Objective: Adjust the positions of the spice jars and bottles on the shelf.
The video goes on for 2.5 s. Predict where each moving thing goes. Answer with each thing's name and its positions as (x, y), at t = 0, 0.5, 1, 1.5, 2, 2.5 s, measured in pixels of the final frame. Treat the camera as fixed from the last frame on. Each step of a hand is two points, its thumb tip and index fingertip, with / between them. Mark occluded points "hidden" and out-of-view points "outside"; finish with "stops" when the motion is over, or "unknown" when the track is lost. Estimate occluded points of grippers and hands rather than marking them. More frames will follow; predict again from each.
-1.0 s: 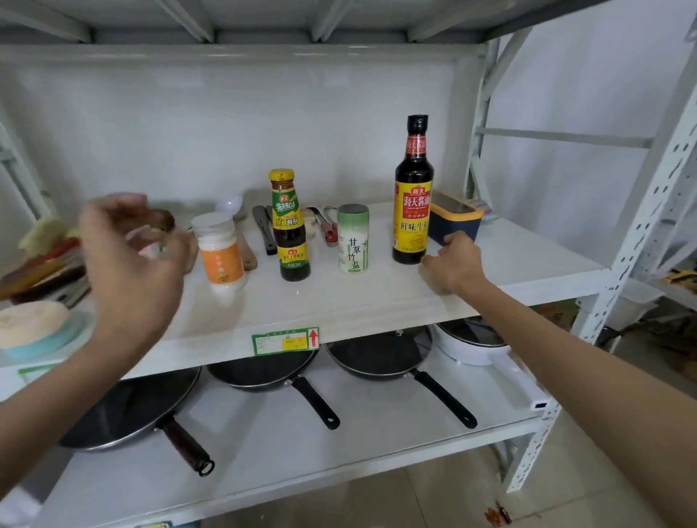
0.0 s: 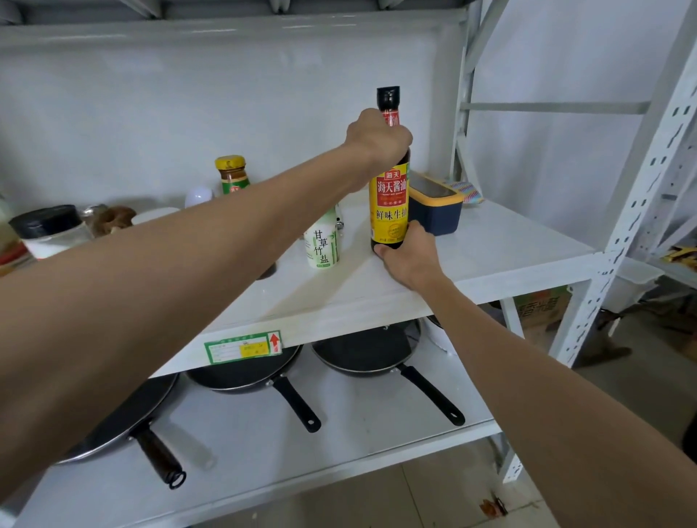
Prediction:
left hand: (407, 134)/(399, 135) (408, 142)/(403, 144) (346, 234)/(333, 213) (327, 253)/(315, 256) (331, 251)/(321, 250) (331, 252)/(318, 248)

